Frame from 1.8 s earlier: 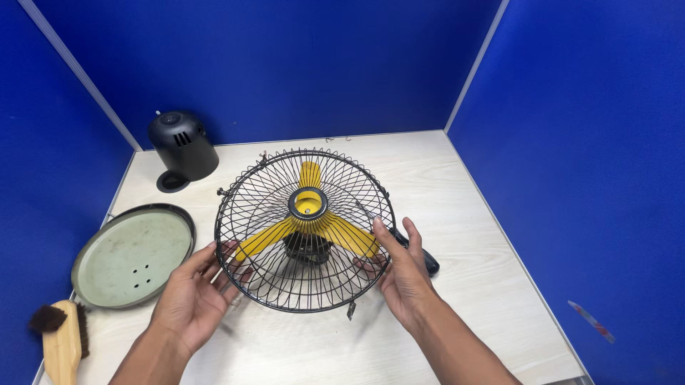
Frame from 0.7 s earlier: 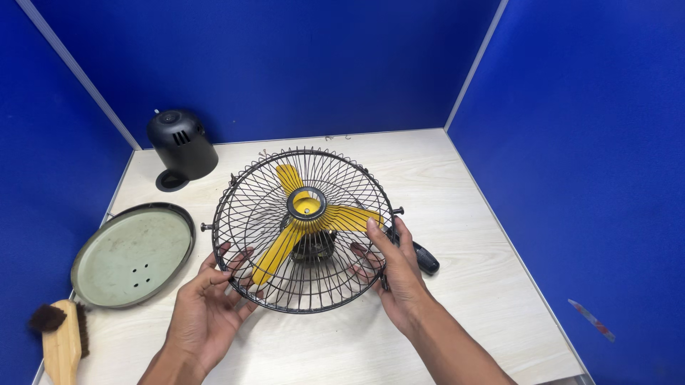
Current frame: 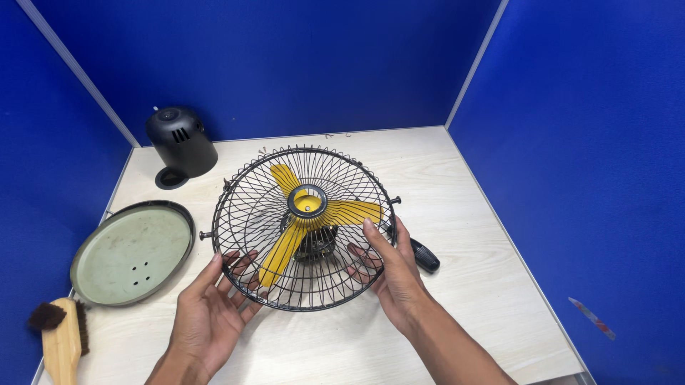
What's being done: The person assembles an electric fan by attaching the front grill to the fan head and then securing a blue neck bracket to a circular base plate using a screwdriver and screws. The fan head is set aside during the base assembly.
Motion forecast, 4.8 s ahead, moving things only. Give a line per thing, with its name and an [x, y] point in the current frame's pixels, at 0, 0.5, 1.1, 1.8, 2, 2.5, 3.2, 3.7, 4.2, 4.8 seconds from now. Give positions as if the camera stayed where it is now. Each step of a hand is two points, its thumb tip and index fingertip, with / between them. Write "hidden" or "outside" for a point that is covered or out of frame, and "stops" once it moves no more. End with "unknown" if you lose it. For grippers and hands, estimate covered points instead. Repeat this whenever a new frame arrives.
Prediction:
left hand: [218, 254]/[244, 254] [218, 252]/[243, 257] [227, 264]/[240, 256] [264, 281]/[243, 260] [264, 279]/[245, 265] [227, 267]/[253, 268] [246, 275]/[256, 263] stops
right hand: [363, 219]/[387, 216] [369, 220]/[392, 218] [369, 221]/[400, 223] [359, 237]/[388, 228] [359, 246]/[387, 235] [359, 271]/[374, 259] [359, 273]/[371, 264] [362, 274]/[364, 266] [363, 271]/[360, 263] [363, 271]/[353, 270]

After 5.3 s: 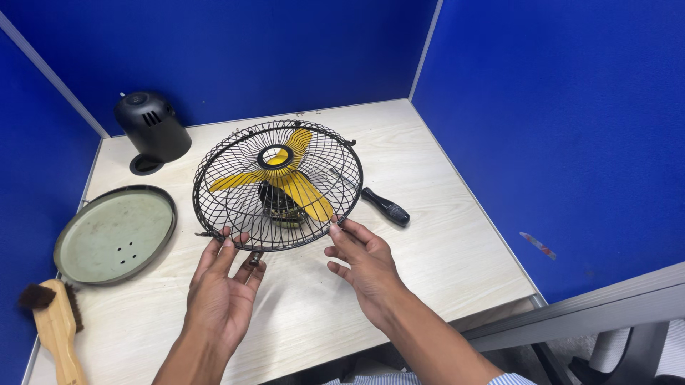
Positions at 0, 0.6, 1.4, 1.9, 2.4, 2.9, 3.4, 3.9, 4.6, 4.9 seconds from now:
left hand: [228, 242]/[232, 230] [233, 245]/[231, 241] [206, 230]/[201, 224] [204, 244]/[206, 242] [207, 240]/[211, 242] [207, 242]/[219, 242] [207, 240]/[228, 231] [206, 239]/[227, 229] [210, 240]/[227, 234] [209, 240]/[227, 236]
right hand: [329, 226]/[326, 226] [325, 218]/[329, 222] [325, 223]/[333, 223] [318, 222]/[333, 226] [305, 229]/[340, 226] [296, 234]/[354, 222] [301, 234]/[350, 224] [302, 230]/[346, 222] [298, 232]/[336, 225] [297, 234]/[341, 223]

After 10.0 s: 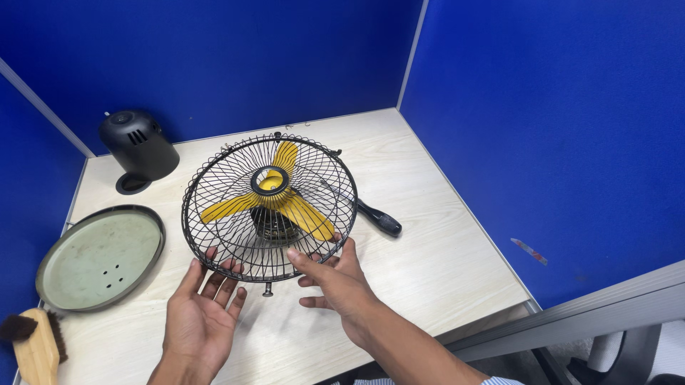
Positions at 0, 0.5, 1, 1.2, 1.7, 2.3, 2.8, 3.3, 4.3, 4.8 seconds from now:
left hand: [194, 263]/[213, 254] [195, 265]/[213, 252] [196, 267]/[214, 253] [196, 267]/[213, 253] [197, 263]/[212, 256] [195, 267]/[214, 258] [182, 254]/[197, 258] [190, 240]/[201, 241] [192, 241]/[204, 242] [193, 243]/[205, 247]

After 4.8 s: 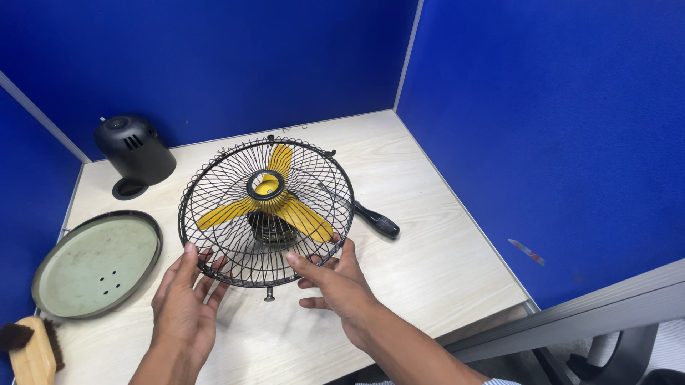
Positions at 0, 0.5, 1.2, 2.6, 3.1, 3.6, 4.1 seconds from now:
left hand: [189, 246]/[201, 250] [190, 243]/[198, 254] [201, 246]/[211, 238] [229, 263]/[223, 260] [248, 264]/[216, 268] [209, 247]/[211, 256] [198, 227]/[209, 234]
right hand: [286, 256]/[323, 241] [290, 253]/[334, 232] [297, 242]/[350, 230] [302, 235]/[341, 228] [294, 245]/[343, 232] [297, 248]/[345, 231] [299, 239]/[349, 232]

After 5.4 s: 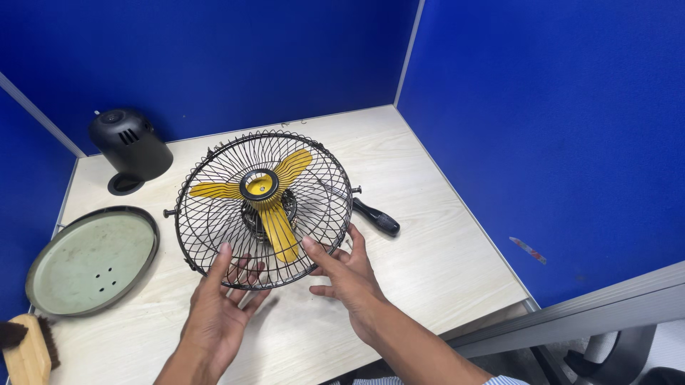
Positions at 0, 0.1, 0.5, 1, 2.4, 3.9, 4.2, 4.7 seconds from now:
left hand: [227, 248]/[237, 255] [222, 241]/[232, 253] [223, 238]/[230, 247] [243, 246]/[247, 255] [249, 258]/[243, 262] [246, 260]/[249, 263] [206, 262]/[220, 270] [144, 249]/[151, 252]
right hand: [303, 242]/[349, 229] [303, 242]/[350, 228] [301, 236]/[351, 227] [308, 238]/[352, 227] [309, 238]/[342, 229] [307, 236]/[345, 228] [310, 235]/[343, 229] [318, 218]/[329, 224]

